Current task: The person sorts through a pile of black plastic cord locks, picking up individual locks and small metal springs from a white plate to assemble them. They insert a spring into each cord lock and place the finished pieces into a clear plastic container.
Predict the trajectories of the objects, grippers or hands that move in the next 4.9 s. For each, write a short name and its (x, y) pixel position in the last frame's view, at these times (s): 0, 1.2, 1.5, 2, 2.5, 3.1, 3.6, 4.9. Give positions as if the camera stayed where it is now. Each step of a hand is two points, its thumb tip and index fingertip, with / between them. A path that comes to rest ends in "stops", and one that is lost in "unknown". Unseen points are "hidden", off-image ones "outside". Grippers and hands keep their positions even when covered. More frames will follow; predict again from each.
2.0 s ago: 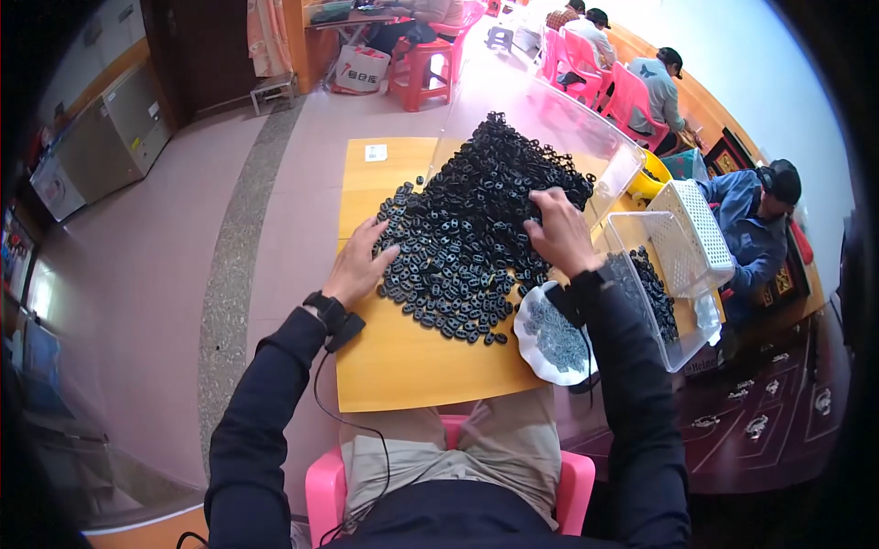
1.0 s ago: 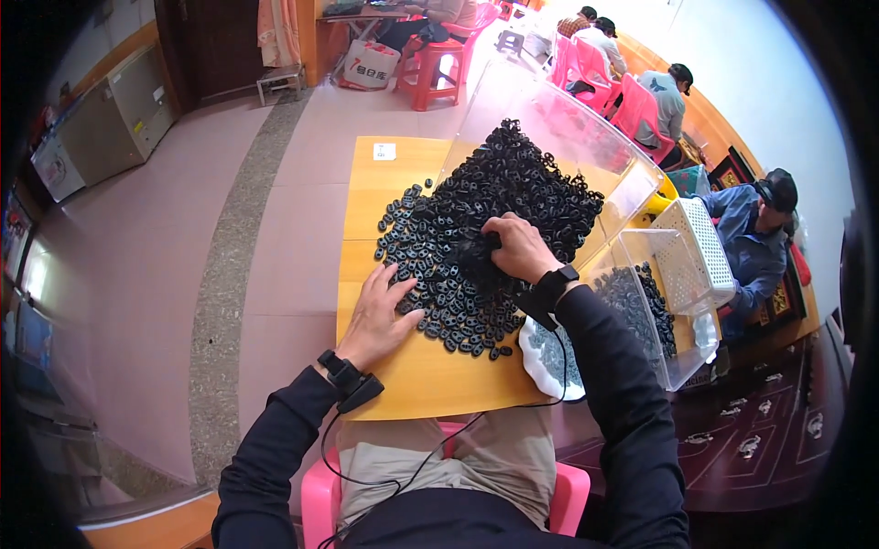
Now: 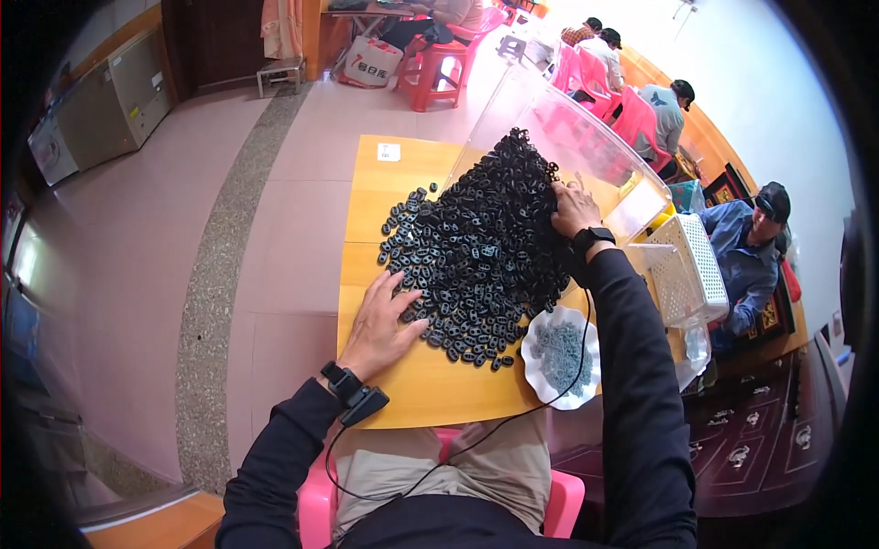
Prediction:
handful of black cord locks: hidden (556, 202) (518, 243) (431, 372) (433, 378) (444, 376) stops
left hand: (422, 323)/(415, 293) (421, 324)/(414, 294) (420, 317)/(412, 289) (411, 330)/(405, 302) (409, 373)/(399, 339) (425, 406)/(405, 358) (420, 397)/(408, 368) (430, 428)/(429, 420)
right hand: (563, 211)/(555, 188) (560, 198)/(559, 193) (516, 253)/(522, 246) (432, 379)/(435, 369) (431, 382)/(430, 368) (458, 409)/(472, 377) (469, 387)/(476, 371) (457, 419)/(459, 402)

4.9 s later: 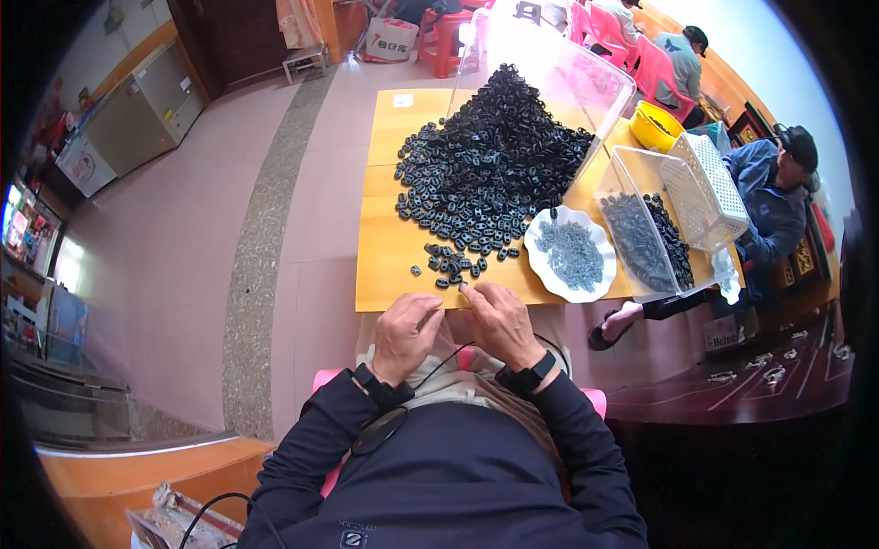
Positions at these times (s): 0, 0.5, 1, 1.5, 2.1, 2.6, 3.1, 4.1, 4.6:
black cord lock plunger: hidden (460, 310) (461, 310) (476, 313) (469, 310) (473, 315) stops
small metal spring: hidden hidden hidden hidden (564, 254) (581, 266) (490, 317) (479, 319) (478, 319)
left hand: (439, 313)/(438, 303) (446, 321)/(446, 306) (459, 322)/(461, 308) (468, 320)/(475, 313) (463, 313)/(467, 306) (465, 315)/(473, 310) stops
right hand: (469, 311)/(469, 292) (474, 315)/(474, 305) (464, 318)/(462, 316) (560, 263)/(563, 256) (565, 257)/(566, 259) (569, 261)/(570, 263) (497, 317)/(492, 317) (487, 321)/(483, 320) (485, 321)/(482, 321)

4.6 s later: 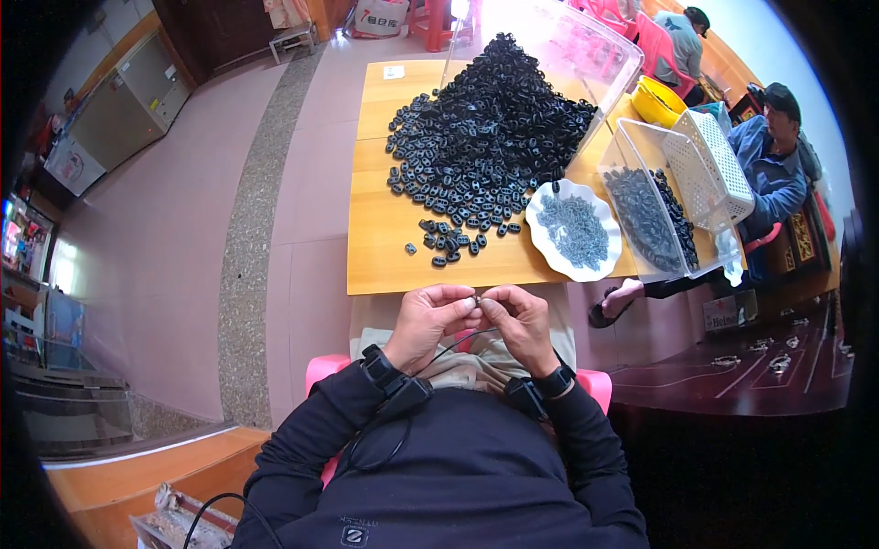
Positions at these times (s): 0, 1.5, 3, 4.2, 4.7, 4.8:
black cord lock plunger: (475, 295) (464, 293) (429, 279) (437, 284) stops
black oval cord lock: hidden (439, 262) (442, 266) (452, 291) stops
left hand: (467, 301)/(472, 293) (458, 299)/(461, 291) (422, 281)/(423, 275) (439, 290)/(437, 278) stops
right hand: (486, 302)/(482, 301) (477, 298)/(470, 296) (450, 273)/(454, 263) (462, 298)/(453, 285) stops

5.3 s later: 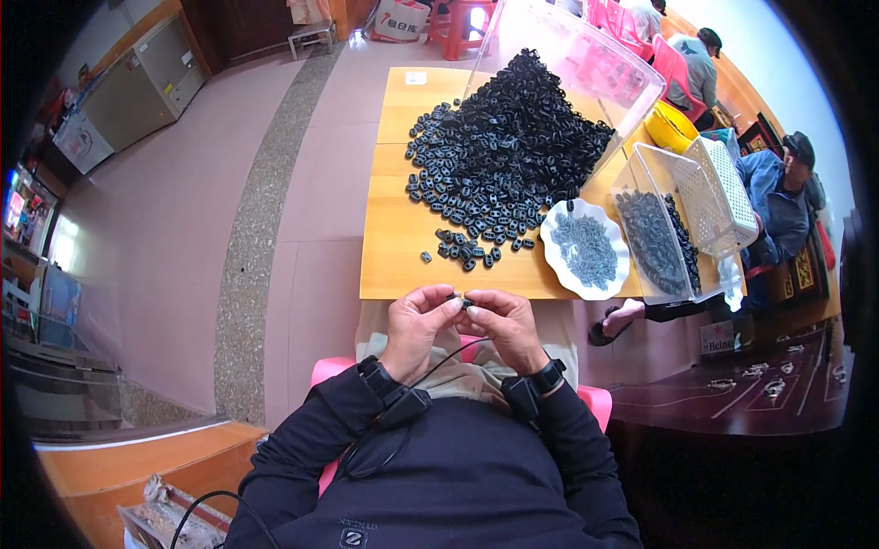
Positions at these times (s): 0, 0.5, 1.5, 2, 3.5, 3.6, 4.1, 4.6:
left hand: (454, 301)/(453, 291) (457, 303)/(455, 292) (457, 305)/(458, 297) (457, 306)/(456, 300) (458, 307)/(460, 300) (458, 307)/(460, 301) (459, 307)/(463, 300) (467, 313)/(470, 301)

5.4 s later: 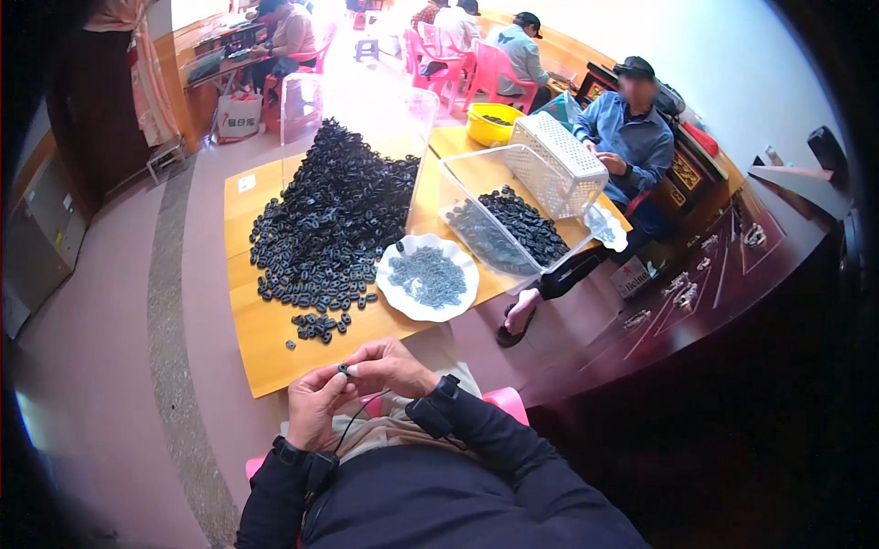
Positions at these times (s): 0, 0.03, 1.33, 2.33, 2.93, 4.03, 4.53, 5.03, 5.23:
black oval cord lock: (343, 369) (344, 369) (346, 377) (344, 375) (343, 375) (374, 338) (409, 313) hidden hidden
right hand: (356, 365)/(349, 365) (356, 365)/(349, 365) (348, 384)/(347, 372) (348, 382)/(347, 373) (347, 383)/(341, 371) (377, 343)/(371, 328) (409, 322)/(405, 309) (500, 217)/(506, 202) (430, 230)/(428, 228)

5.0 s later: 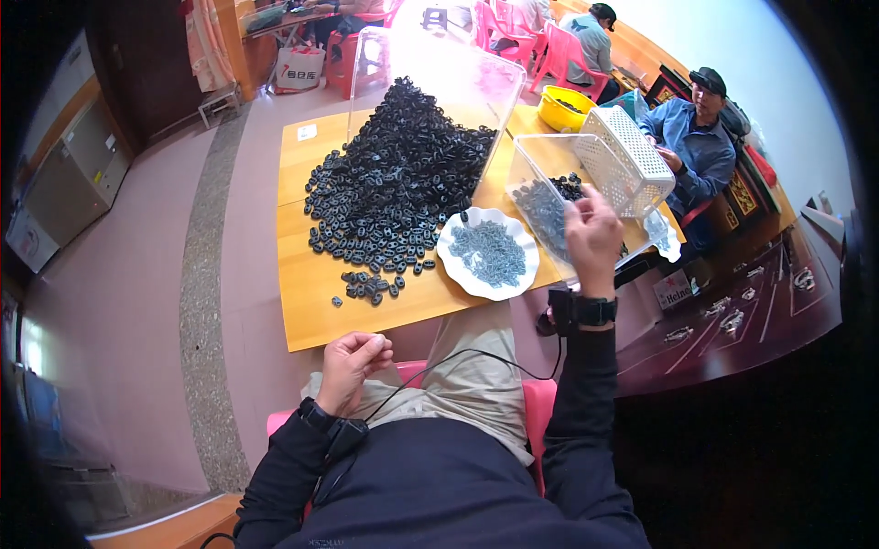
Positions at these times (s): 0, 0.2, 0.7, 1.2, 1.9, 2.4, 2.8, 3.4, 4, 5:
black oval cord lock: (464, 215) (464, 215) (461, 214) (463, 216) (385, 331) (385, 335) (388, 333) (366, 324) (331, 315) (312, 269)
black cord lock plunger: (336, 301) (336, 301) (336, 301) (336, 301) (336, 301) (336, 301) (336, 301) (336, 301) (342, 308) (376, 329)
left hand: (377, 339)/(382, 341) (378, 340)/(382, 342) (378, 342)/(383, 343) (378, 341)/(383, 342) (376, 334)/(388, 328) (376, 338)/(381, 330) (378, 339)/(383, 333) (365, 331)/(365, 326) (329, 322)/(328, 317) (370, 333)/(379, 332)
right hand: (570, 206)/(578, 191) (496, 207)/(494, 204) (471, 216)/(469, 208) (470, 219)/(468, 211) (393, 338)/(389, 325) (395, 343)/(388, 333) (398, 338)/(390, 334) (398, 307)/(395, 295) (357, 319)/(362, 314) (383, 333)/(379, 327)

